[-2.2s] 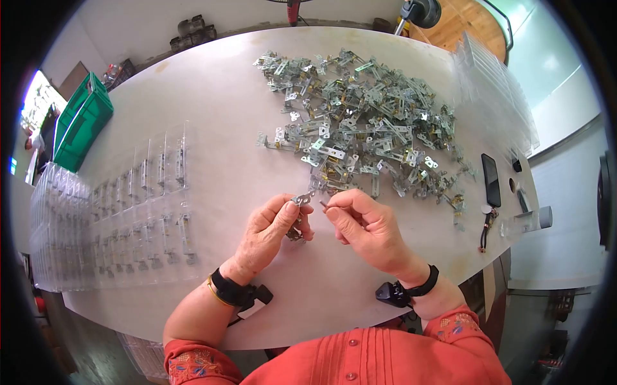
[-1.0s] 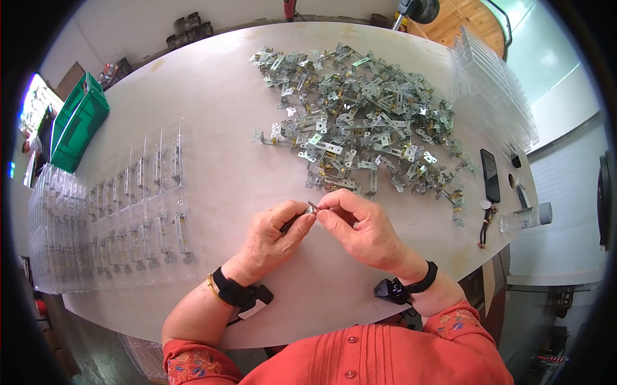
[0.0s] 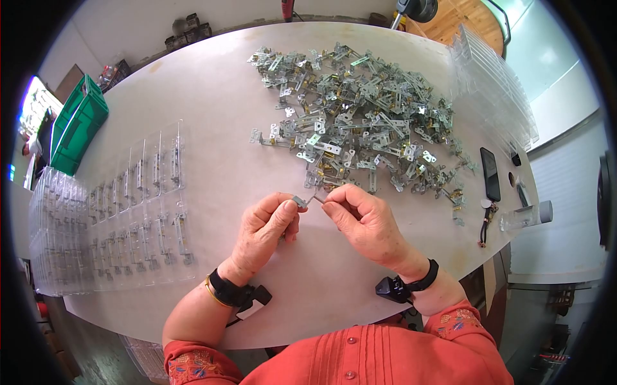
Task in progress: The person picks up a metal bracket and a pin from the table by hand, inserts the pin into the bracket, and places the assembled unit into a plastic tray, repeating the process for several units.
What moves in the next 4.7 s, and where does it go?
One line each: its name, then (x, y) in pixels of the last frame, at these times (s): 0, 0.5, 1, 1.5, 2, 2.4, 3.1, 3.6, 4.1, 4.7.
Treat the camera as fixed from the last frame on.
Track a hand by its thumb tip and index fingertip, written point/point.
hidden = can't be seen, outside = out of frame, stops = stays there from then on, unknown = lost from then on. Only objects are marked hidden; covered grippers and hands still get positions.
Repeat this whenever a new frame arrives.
metal bracket: (296, 206) (314, 218) (304, 223) (319, 209) (311, 198) (312, 198) (306, 201) (281, 188) (280, 183) (277, 183)
thin metal pin: (319, 200) (314, 200) (324, 197) (328, 190) (331, 197) (319, 199) (313, 210) (308, 226) (309, 221) (312, 222)
left hand: (290, 202)/(303, 212) (314, 228)/(309, 223) (315, 229)/(310, 222) (303, 216)/(312, 208) (302, 214)/(309, 196) (308, 223)/(304, 196) (306, 219)/(301, 195) (280, 189)/(285, 193) (283, 193)/(275, 195) (281, 194)/(266, 185)
right hand: (329, 208)/(330, 208) (333, 206)/(321, 206) (330, 202)/(327, 198) (338, 196)/(334, 195) (340, 201)/(339, 196) (332, 209)/(332, 206) (328, 215)/(331, 213) (317, 226)/(317, 233) (320, 223)/(318, 231) (321, 223)/(322, 231)

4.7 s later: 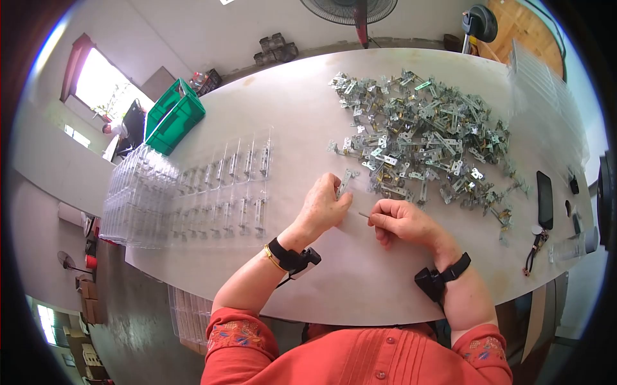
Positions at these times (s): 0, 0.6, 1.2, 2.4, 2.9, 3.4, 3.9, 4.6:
clear plastic tray: (190, 316) (190, 316) (190, 316) (197, 316) (147, 338) (171, 211) (221, 174) (224, 180)
left hand: (345, 193)/(335, 185) (344, 194)/(332, 178) (175, 242)/(173, 238) (212, 324)/(210, 325) (169, 341)/(171, 344) (182, 244)/(179, 246) (222, 196)/(216, 202) (225, 194)/(220, 198)
right hand: (371, 218)/(371, 226) (372, 218)/(373, 225) (372, 212)/(374, 222) (371, 205)/(374, 213) (366, 218)/(371, 224) (374, 223)/(375, 230) stops

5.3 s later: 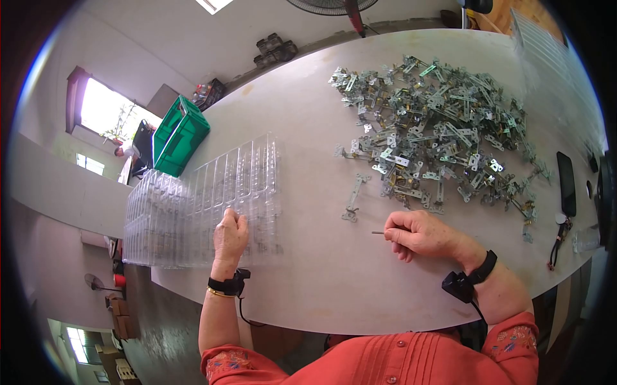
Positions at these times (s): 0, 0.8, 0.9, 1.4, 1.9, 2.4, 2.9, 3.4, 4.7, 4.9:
metal bracket: (356, 197) (356, 197) (356, 197) (356, 197) (356, 197) (357, 190) (237, 193) (171, 240) hidden hidden
clear plastic tray: (234, 202) (225, 211) (231, 210) (234, 206) stops
left hand: (242, 215)/(237, 220) (172, 267)/(179, 270) (177, 268)/(190, 268) (185, 262)/(192, 263) (225, 228)/(224, 221) (359, 198)/(345, 194) (241, 197)/(240, 192) (176, 241)/(174, 241) (356, 344)/(357, 330) outside

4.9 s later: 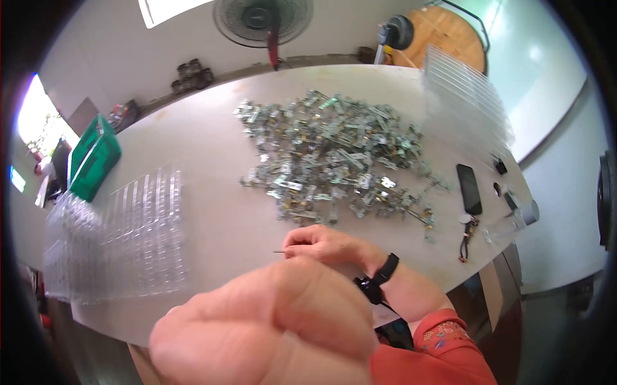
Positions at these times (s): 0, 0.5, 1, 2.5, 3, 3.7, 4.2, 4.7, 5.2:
left hand: outside/(332, 359) (214, 309)/(205, 293) (205, 237)/(203, 224) (167, 186)/(179, 177) (202, 126)/(222, 132) (271, 169)/(270, 158) (261, 173)/(256, 172) (264, 172)/(260, 173) (271, 174)/(267, 171)

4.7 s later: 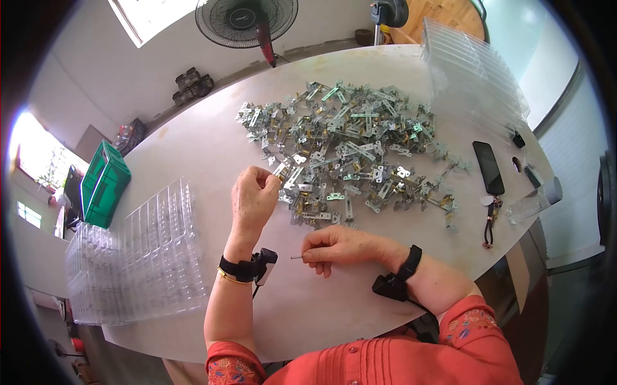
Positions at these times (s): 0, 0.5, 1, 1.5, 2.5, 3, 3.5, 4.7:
thin metal pin: (296, 257) (296, 257) (297, 257) (297, 257) (297, 257) (297, 257) (298, 258) (271, 201)
metal bracket: (280, 171) (284, 171) (285, 162) (274, 166) (291, 166) (285, 161) (278, 216) (263, 215)
left hand: (270, 179)/(267, 179) (278, 179)/(273, 177) (285, 165)/(282, 166) (274, 167)/(271, 170) (292, 173)/(289, 173) (284, 158)/(288, 163) (266, 205)/(278, 208) (256, 206)/(264, 210)

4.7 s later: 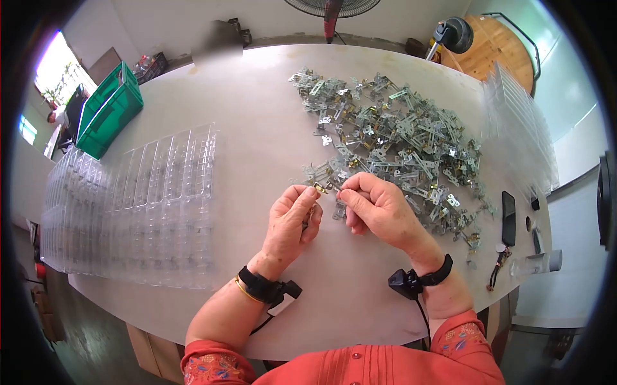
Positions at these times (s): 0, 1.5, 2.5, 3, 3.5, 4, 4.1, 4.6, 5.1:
thin metal pin: (335, 190) (345, 193) (344, 196) (351, 200) (357, 194) (346, 211) (345, 210) (356, 184) (350, 197)
metal bracket: (313, 200) (310, 208) (315, 210) (336, 210) (348, 219) (327, 218) (326, 218) (320, 190) (332, 218)
left hand: (309, 188)/(316, 195) (306, 190)/(316, 198) (313, 195)/(316, 202) (325, 204)/(325, 210) (341, 218)/(337, 226) (318, 199)/(328, 216) (308, 194)/(330, 211) (308, 194)/(325, 171) (313, 198)/(334, 204)
right hand: (344, 193)/(343, 199) (356, 193)/(358, 197) (354, 198)/(357, 202) (360, 197)/(347, 196) (359, 197)/(361, 203) (354, 218)/(359, 212) (354, 218)/(358, 211) (365, 177)/(359, 181) (361, 200)/(364, 203)

